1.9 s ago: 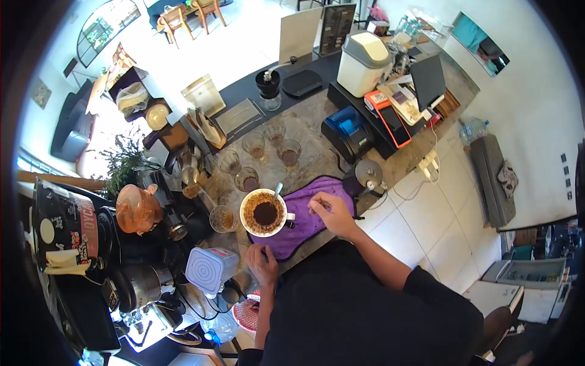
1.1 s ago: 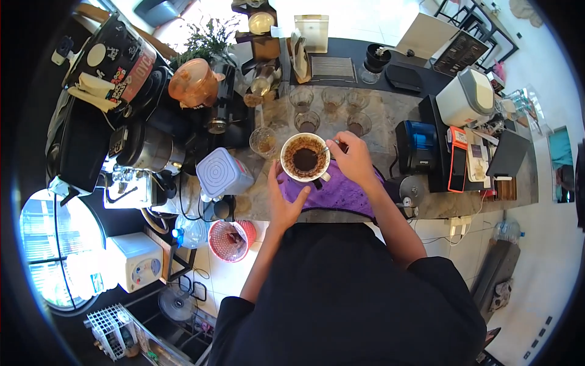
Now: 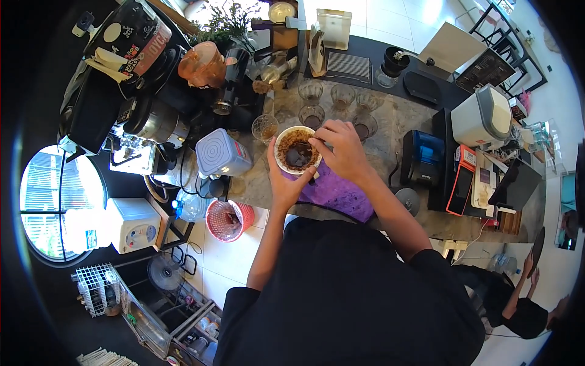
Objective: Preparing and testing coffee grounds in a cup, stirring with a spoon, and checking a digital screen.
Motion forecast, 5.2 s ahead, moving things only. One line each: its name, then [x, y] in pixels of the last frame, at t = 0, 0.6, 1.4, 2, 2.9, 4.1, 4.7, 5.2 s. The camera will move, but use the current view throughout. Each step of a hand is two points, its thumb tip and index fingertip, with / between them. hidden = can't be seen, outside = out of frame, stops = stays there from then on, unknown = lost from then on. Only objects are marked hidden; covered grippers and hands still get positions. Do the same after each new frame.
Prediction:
small metal spoon: [309, 148] [308, 149] [315, 152] [313, 153] [319, 158] [321, 152] [325, 156] [329, 156]
left hand: [314, 168]/[275, 137] [315, 168]/[275, 137] [315, 169]/[275, 137] [318, 173]/[280, 137] [318, 176]/[284, 136] [319, 182]/[285, 138] stops
right hand: [313, 144]/[317, 142] [320, 145]/[323, 143] [322, 153]/[325, 149] [321, 149]/[326, 150] [341, 149]/[339, 162] [332, 161]/[336, 159] [344, 154]/[345, 159] [337, 163]/[347, 147]

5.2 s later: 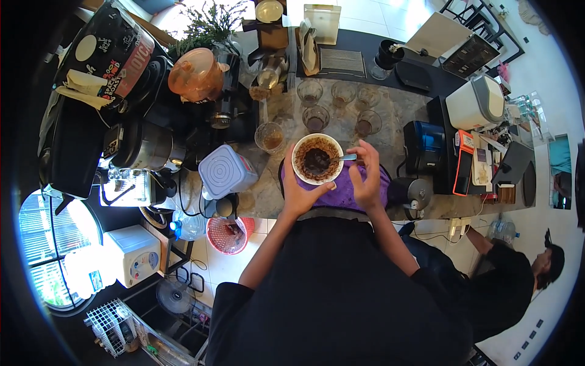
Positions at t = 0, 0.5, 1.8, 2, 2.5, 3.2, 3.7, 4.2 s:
white ceramic coffee dripper: [317, 158] [320, 159] [329, 157] [335, 152] [331, 141] [326, 131] [310, 127] [308, 124]
small metal spoon: [342, 158] hidden [350, 153] [356, 148] [350, 135] [341, 125] hidden hidden
clear drinking glass: [270, 137] [270, 137] [270, 137] [270, 137] [271, 139] [284, 147] stops
left hand: [333, 185]/[292, 143] [317, 185]/[293, 145] [291, 171]/[279, 158] [288, 164]/[262, 155] [294, 144]/[265, 131] [309, 156]/[282, 131] stops
right hand: [350, 164]/[358, 147] [315, 193]/[340, 143] [319, 186]/[355, 131] [325, 180]/[366, 124] [324, 169]/[360, 108] [324, 161]/[336, 88] [316, 157]/[299, 88] [314, 153]/[283, 97]

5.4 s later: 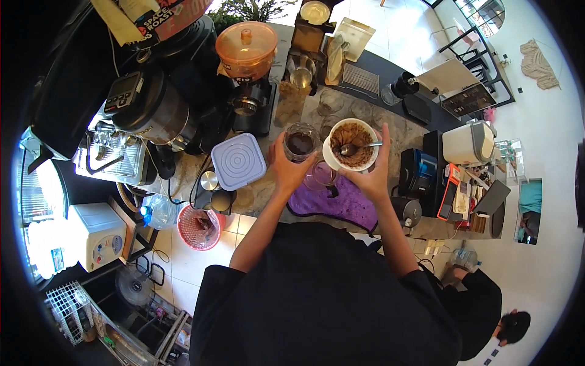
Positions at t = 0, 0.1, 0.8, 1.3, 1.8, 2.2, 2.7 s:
white ceramic coffee dripper: [352, 145] [348, 153] [336, 165] [334, 165] [333, 165] [335, 165] [330, 164]
small metal spoon: [364, 146] [360, 155] [348, 166] [348, 166] [363, 171] hidden hidden
clear drinking glass: [300, 143] [295, 141] [285, 139] stops
left hand: [314, 153]/[284, 132] [310, 152]/[280, 132] [297, 150]/[268, 130] [308, 193]/[288, 157] [329, 182]/[326, 155] stops
right hand: [338, 172]/[382, 123] [334, 179]/[379, 132] [321, 192]/[367, 147] [363, 168]/[370, 162] [367, 178]/[370, 176] unknown

